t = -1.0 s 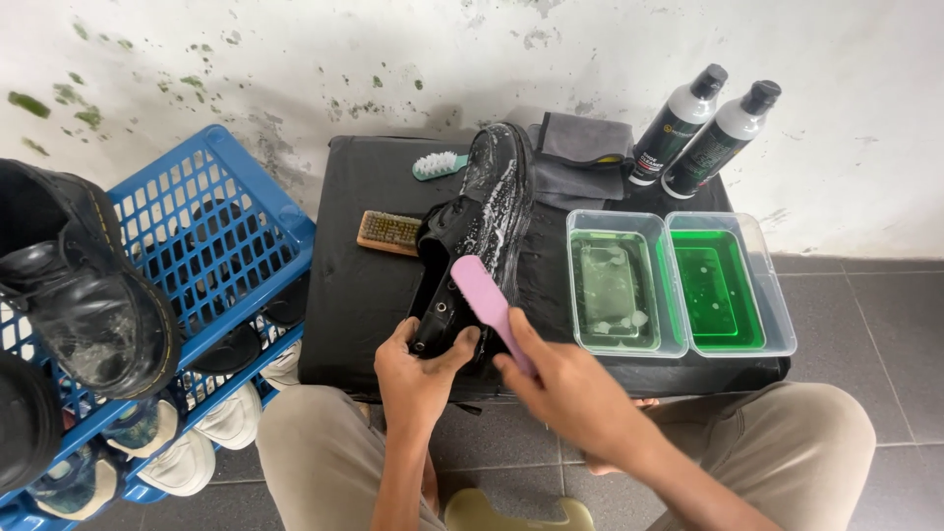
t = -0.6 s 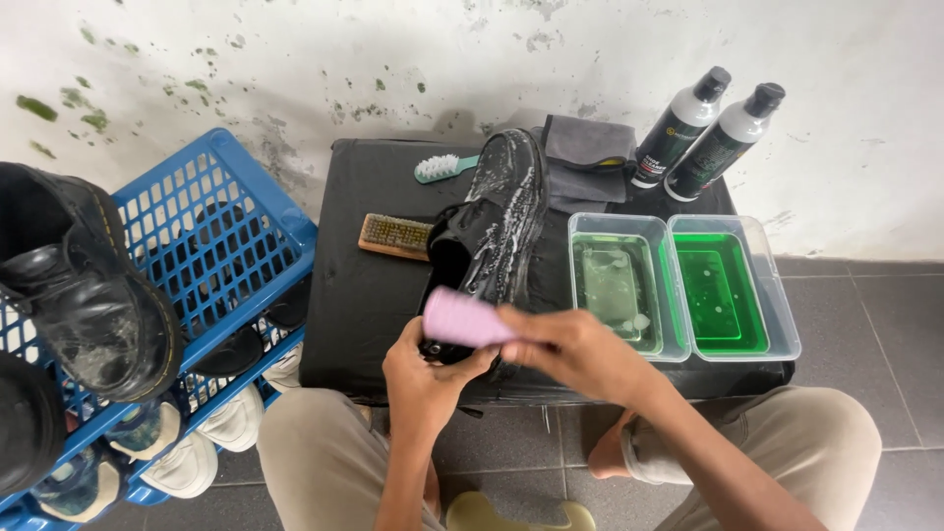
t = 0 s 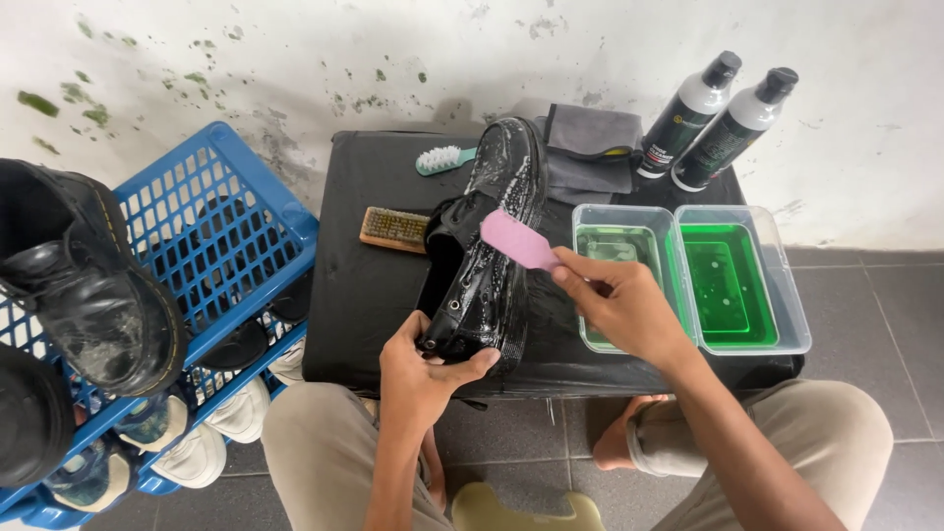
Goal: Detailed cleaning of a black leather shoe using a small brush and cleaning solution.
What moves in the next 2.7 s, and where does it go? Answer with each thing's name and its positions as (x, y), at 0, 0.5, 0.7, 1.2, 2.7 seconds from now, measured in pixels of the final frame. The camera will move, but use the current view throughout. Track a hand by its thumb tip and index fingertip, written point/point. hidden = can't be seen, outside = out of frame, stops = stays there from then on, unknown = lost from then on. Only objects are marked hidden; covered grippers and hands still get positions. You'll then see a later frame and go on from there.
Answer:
pink brush: (533, 248) (503, 299) (507, 283) (507, 282) (524, 171)
left hand: (494, 359)/(442, 357) (485, 355)/(435, 354) (487, 353)/(445, 351) (490, 365)/(430, 354) (491, 358)/(421, 357)
right hand: (562, 278)/(553, 256) (536, 315)/(517, 318) (530, 309)/(546, 340) (533, 295)/(551, 330) (542, 183)/(566, 235)

